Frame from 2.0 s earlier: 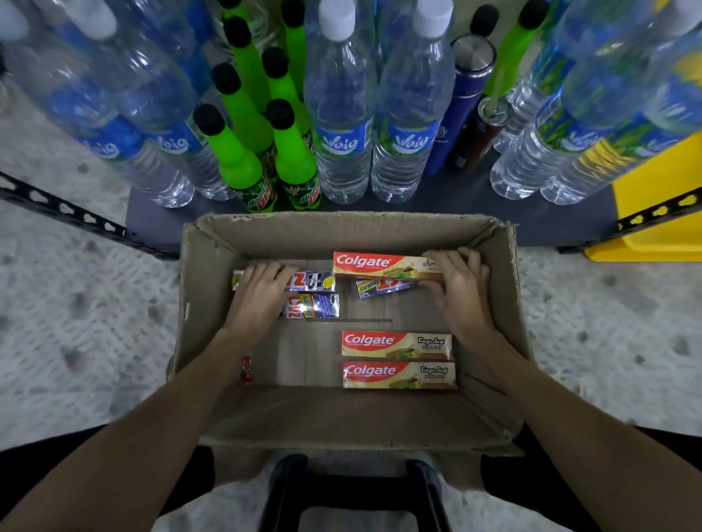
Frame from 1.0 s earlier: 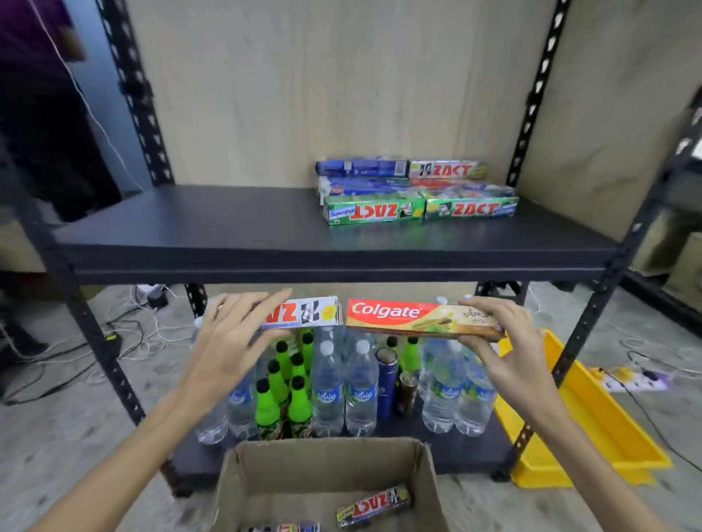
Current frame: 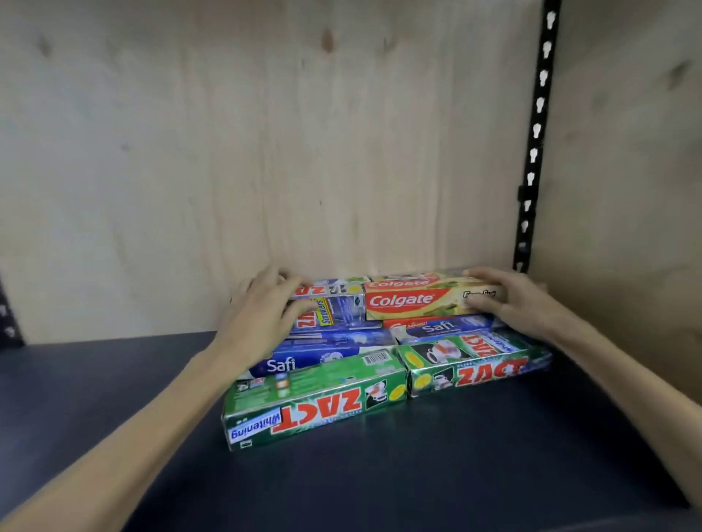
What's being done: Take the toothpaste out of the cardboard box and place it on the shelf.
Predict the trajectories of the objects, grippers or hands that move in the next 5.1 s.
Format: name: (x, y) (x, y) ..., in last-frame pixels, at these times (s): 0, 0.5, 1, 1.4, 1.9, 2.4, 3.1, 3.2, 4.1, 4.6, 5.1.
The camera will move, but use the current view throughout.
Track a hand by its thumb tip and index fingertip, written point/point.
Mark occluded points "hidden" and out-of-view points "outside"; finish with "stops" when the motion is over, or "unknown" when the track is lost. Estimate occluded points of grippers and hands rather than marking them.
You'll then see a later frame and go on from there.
silver Zact Smokers toothpaste box: (313, 306) (312, 307) (312, 288) stops
silver Zact Smokers toothpaste box: outside outside outside outside outside outside outside outside (229, 388) (297, 317) (308, 322)
red Colgate toothpaste box: outside outside outside outside outside outside outside outside (493, 514) (450, 315) (439, 316)
left hand: (317, 299)/(311, 286) (312, 314)/(307, 279) outside outside outside outside outside outside (200, 445)/(194, 353) (295, 324)/(295, 293) (315, 337)/(291, 292)
right hand: (461, 298)/(461, 277) (468, 307)/(475, 270) outside outside outside outside outside outside (587, 531)/(535, 454) (488, 325)/(469, 297) (460, 322)/(451, 288)

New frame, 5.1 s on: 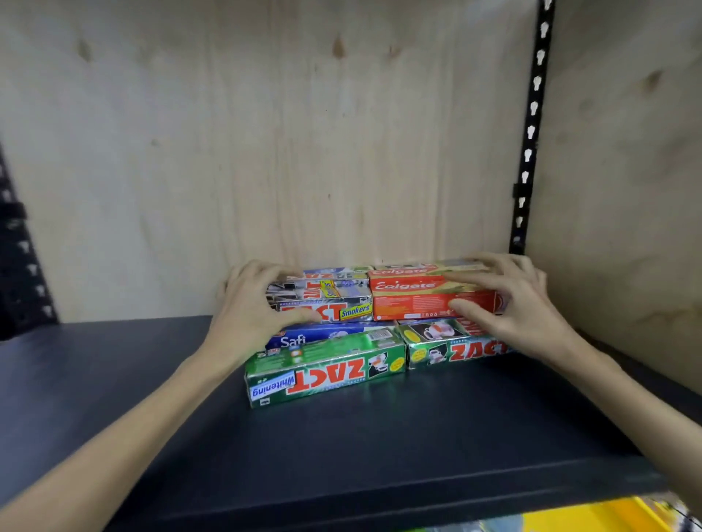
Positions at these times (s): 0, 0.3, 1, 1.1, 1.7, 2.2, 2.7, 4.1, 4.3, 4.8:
silver Zact Smokers toothpaste box: outside outside outside outside outside outside outside (320, 383) (325, 372) (312, 377)
red Colgate toothpaste box: outside outside outside outside outside outside outside (473, 363) (472, 362) (473, 357)
left hand: (325, 313)/(303, 275) (348, 338)/(332, 295) outside outside outside outside outside (294, 382)/(304, 344) (304, 369)/(316, 337) (296, 392)/(296, 337)
right hand: (454, 302)/(447, 274) (439, 345)/(436, 309) outside outside outside outside outside (521, 392)/(498, 344) (505, 382)/(485, 337) (495, 389)/(480, 335)

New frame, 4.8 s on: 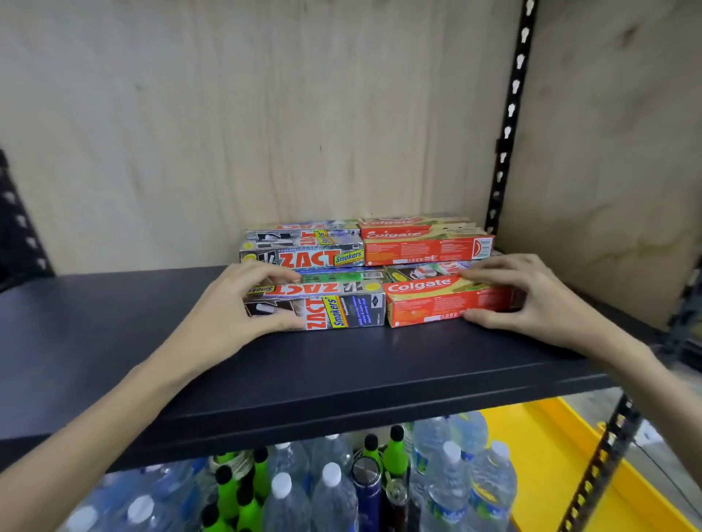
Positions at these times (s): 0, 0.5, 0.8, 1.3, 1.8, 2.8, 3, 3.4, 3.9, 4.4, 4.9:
silver Zact Smokers toothpaste box: (302, 253) (302, 253) (302, 253) (302, 253) (302, 253) (302, 253) (302, 253) (302, 253) (302, 253) (297, 253) (215, 267)
silver Zact Smokers toothpaste box: (315, 307) (304, 307) (276, 312) (110, 342) (74, 307) (83, 269) (86, 268) (83, 268) stops
left hand: (301, 321)/(297, 276) (270, 325)/(268, 283) (218, 298)/(210, 286) (43, 322)/(44, 306) (27, 327)/(13, 284) (51, 277)/(36, 277) (53, 277)/(34, 277) (52, 277)/(24, 266) (164, 281)/(164, 261) (261, 257)/(256, 235) (166, 272)/(163, 246)
right hand: (471, 315)/(460, 274) (360, 322)/(360, 275) (328, 334)/(332, 276) (171, 344)/(171, 300) (120, 319)/(136, 266) (138, 273)/(119, 258) (142, 273)/(128, 253) (132, 271)/(133, 252) (221, 269)/(217, 240) (330, 257)/(355, 240) (255, 260)/(278, 231)

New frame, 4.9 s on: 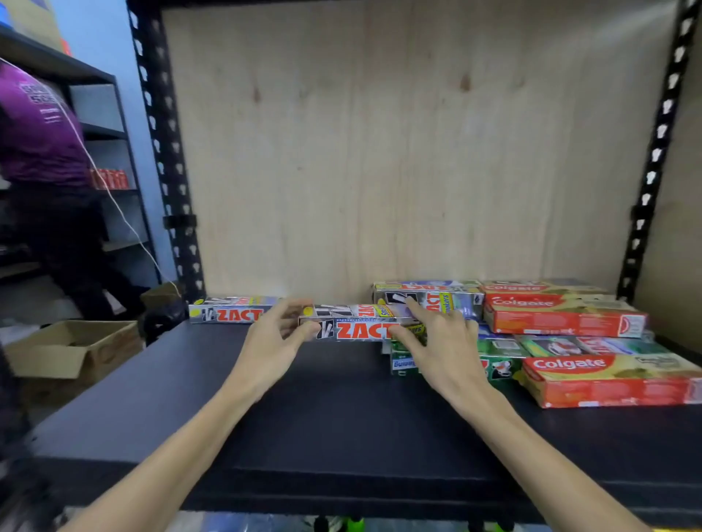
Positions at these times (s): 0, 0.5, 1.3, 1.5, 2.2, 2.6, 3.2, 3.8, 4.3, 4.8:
silver Zact Smokers toothpaste box: (428, 302) (428, 302) (428, 302) (428, 302) (428, 302) (428, 302) (421, 303) (341, 319) (292, 349) (237, 343)
silver Zact Smokers toothpaste box: (353, 324) (238, 346) (234, 323) (234, 322) stops
left hand: (316, 325)/(315, 302) (187, 347)/(188, 329) (206, 331)/(194, 314) (205, 329)/(195, 315) (226, 329)/(211, 297) (359, 347)/(357, 326) (400, 295)/(392, 273) (308, 304)/(309, 301) (250, 367)/(235, 326) (190, 352)/(182, 323)
right hand: (393, 321)/(410, 294) (259, 347)/(275, 327) (259, 328)/(263, 313) (261, 326)/(260, 312) (271, 331)/(286, 306) (415, 344)/(426, 326) (462, 308)/(469, 277) (384, 330)/(394, 292) (322, 352)/(333, 319) (262, 346)/(274, 320)

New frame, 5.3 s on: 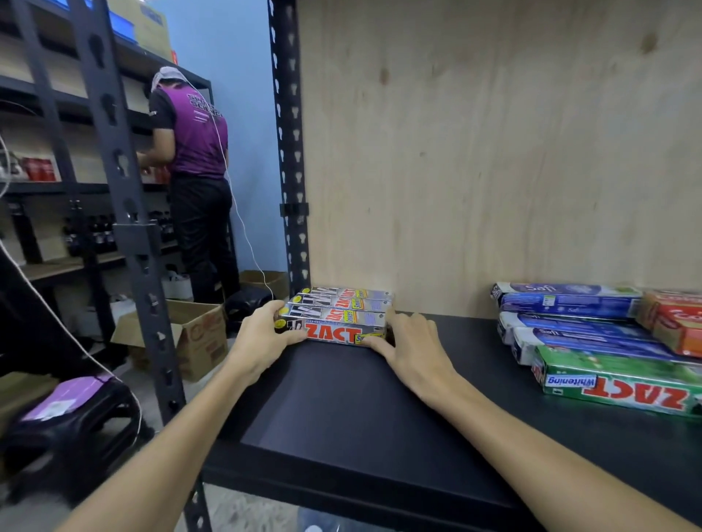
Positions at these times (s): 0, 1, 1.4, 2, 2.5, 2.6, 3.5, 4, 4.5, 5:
red Colgate toothpaste box: (675, 302) (675, 302) (675, 302) (675, 302) (675, 302) (675, 302) outside outside outside outside
red Colgate toothpaste box: (682, 331) (682, 331) (682, 331) (691, 335) (557, 323) (554, 322) (586, 323) stops
left hand: (306, 333)/(292, 307) (384, 346)/(365, 301) (592, 355)/(579, 326) outside/(672, 310) (545, 324)/(525, 298) (544, 322)/(528, 298) outside/(668, 314) outside/(684, 266) outside/(688, 294) (649, 305)/(643, 284)
right hand: (364, 334)/(384, 326) (450, 358)/(471, 320) outside outside outside outside/(692, 334) outside outside outside outside

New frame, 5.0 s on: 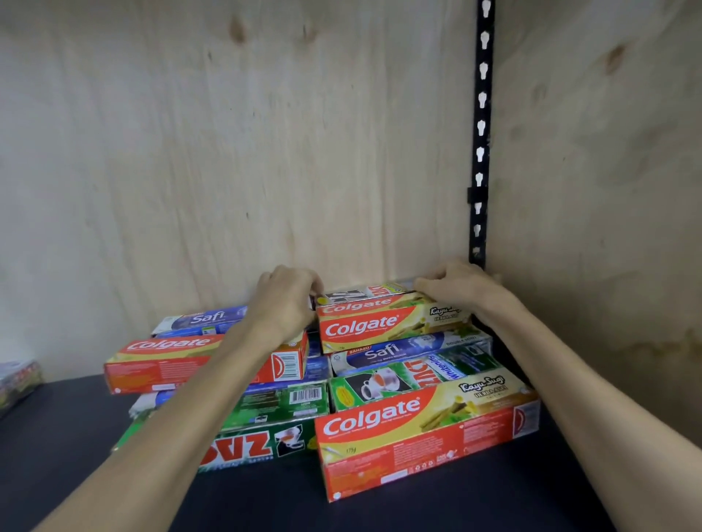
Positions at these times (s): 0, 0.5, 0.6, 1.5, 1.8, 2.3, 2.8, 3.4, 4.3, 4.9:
silver Zact Smokers toothpaste box: (373, 293) (370, 286) (373, 289) (297, 296) (11, 407) outside outside outside outside outside
left hand: (320, 311)/(318, 289) (329, 302)/(319, 281) (334, 293)/(324, 278) (254, 291)/(255, 265) (56, 357)/(69, 314) outside outside outside outside outside
right hand: (407, 275)/(424, 287) (413, 266)/(428, 272) (413, 265)/(429, 271) (364, 281)/(400, 261) (217, 351)/(284, 308) outside outside outside outside/(21, 425) outside

